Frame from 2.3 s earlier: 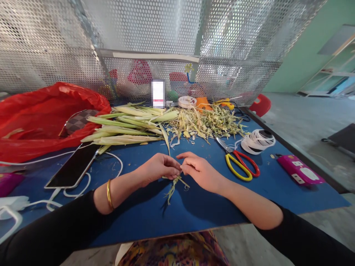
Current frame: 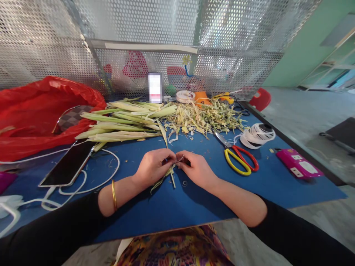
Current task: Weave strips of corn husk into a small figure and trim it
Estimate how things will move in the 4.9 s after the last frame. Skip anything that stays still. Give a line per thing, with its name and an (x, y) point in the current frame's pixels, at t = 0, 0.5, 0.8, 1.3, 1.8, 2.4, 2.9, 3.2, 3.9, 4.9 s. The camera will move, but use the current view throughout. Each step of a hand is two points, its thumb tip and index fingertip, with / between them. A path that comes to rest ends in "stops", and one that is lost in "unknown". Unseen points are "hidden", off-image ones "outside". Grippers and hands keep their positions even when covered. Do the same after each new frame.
left hand: (173, 160)/(175, 164) (174, 160)/(174, 163) (174, 160)/(175, 162) (175, 160)/(174, 163) (175, 159)/(175, 162) (173, 159)/(172, 162) (174, 154)/(174, 158) (176, 169)/(175, 163) (174, 167)/(175, 170) (174, 166)/(175, 169)
right hand: (178, 163)/(174, 161) (181, 161)/(179, 163) (179, 163)/(178, 163) (181, 164)/(180, 166) (180, 162)/(180, 165) (182, 172)/(182, 174) (182, 172)/(182, 176) (182, 172)/(182, 175) (180, 170)/(180, 174) (181, 167)/(180, 170)

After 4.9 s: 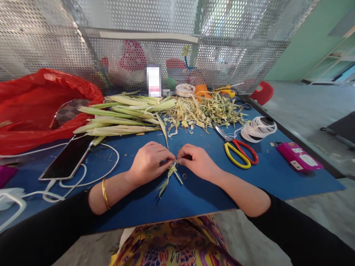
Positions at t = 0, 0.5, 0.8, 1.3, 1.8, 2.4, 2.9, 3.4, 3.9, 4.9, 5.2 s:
left hand: (173, 159)/(174, 162) (173, 159)/(173, 163) (173, 160)/(173, 163) (173, 158)/(173, 161) (172, 159)/(173, 163) (168, 155)/(170, 158) (164, 153)/(163, 158) (171, 153)/(165, 161) (174, 158)/(166, 166) (173, 167)/(174, 166) (176, 167)/(173, 169)
right hand: (180, 160)/(179, 163) (180, 162)/(177, 161) (179, 162)/(179, 165) (186, 162)/(184, 167) (181, 163)/(178, 164) (189, 169)/(189, 175) (189, 172)/(191, 179) (182, 171)/(186, 175) (183, 171)/(185, 178) (178, 164)/(180, 169) (175, 154)/(171, 148)

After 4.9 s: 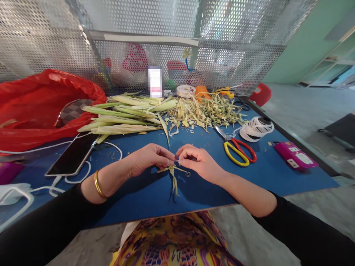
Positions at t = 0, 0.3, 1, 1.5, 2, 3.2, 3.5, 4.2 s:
small corn husk figure: (172, 171) (172, 172) (175, 170) (175, 169) (174, 170) (174, 162) (172, 160) (170, 161)
left hand: (174, 164)/(176, 163) (178, 164)/(175, 165) (177, 156)/(174, 158) (175, 160)/(175, 159) (171, 158)/(177, 156) (173, 155)/(177, 155) (169, 151)/(172, 152) (174, 146)/(166, 151)
right hand: (180, 161)/(182, 165) (177, 151)/(173, 145) (181, 159)/(181, 163) (181, 156)/(176, 152) (181, 159)/(170, 152) (183, 154)/(178, 149) (190, 155)/(181, 159) (188, 161)/(186, 165)

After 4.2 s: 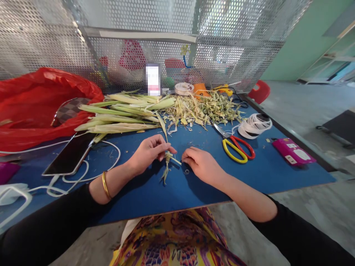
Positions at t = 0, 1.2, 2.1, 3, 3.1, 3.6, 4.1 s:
small corn husk figure: (168, 159) (169, 163) (166, 131) (163, 135) (164, 135) (171, 138) (169, 134)
left hand: (172, 144)/(164, 149) (173, 147)/(166, 152) (168, 121)/(166, 119) (166, 130)/(164, 137) (165, 128)/(165, 138) (174, 142)/(171, 143) (173, 136)/(171, 141)
right hand: (187, 159)/(184, 163) (173, 149)/(177, 156) (169, 116)/(169, 123) (165, 132)/(166, 134) (166, 131)/(167, 135) (170, 131)/(174, 138) (170, 128)/(172, 135)

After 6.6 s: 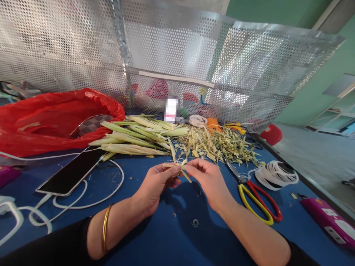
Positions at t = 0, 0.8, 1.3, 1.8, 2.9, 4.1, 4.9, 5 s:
small corn husk figure: (180, 168) (175, 167) (169, 159) (167, 137) (175, 143) (177, 145) stops
red and yellow handled scissors: (248, 190) (245, 186) (248, 171) (239, 181) (242, 176) (223, 180) stops
left hand: (183, 167)/(182, 171) (179, 163)/(177, 165) (173, 164)/(173, 162) (173, 138)/(169, 144) (181, 145)/(180, 145) (182, 145)/(175, 154) (183, 147)/(177, 155) (183, 147)/(179, 155)
right hand: (187, 165)/(187, 171) (253, 195)/(246, 178) (241, 174)/(219, 169) (230, 193)/(196, 181) (224, 181)/(200, 182) (199, 188)/(195, 186) (194, 191)/(194, 188) (194, 188)/(197, 189)

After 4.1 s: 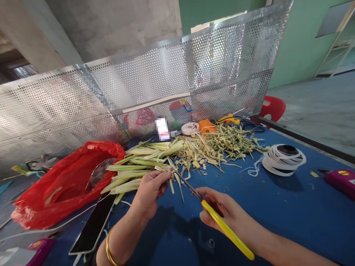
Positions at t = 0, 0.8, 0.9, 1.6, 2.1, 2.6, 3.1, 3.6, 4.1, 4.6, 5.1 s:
red and yellow handled scissors: (206, 205) (208, 204) (207, 204) (213, 198) (208, 201) (208, 201) (211, 197) (213, 196) (211, 202) stops
left hand: (173, 172)/(169, 183) (174, 172)/(173, 181) (175, 172)/(175, 180) (173, 171)/(169, 173) (169, 174)/(169, 173) (168, 177)/(168, 172) (172, 172)/(171, 171) (169, 168)/(170, 169) (168, 169)/(167, 169) (173, 174)/(173, 172) (172, 172)/(172, 173)
right hand: (196, 212)/(197, 208) (195, 215)/(198, 208) (193, 213)/(200, 210) (204, 199)/(199, 196) (206, 206)/(197, 184) (209, 205)/(199, 184) (205, 204)/(199, 185) (204, 205)/(201, 187) (202, 210)/(197, 193) (201, 210)/(197, 191) (203, 208)/(200, 189)

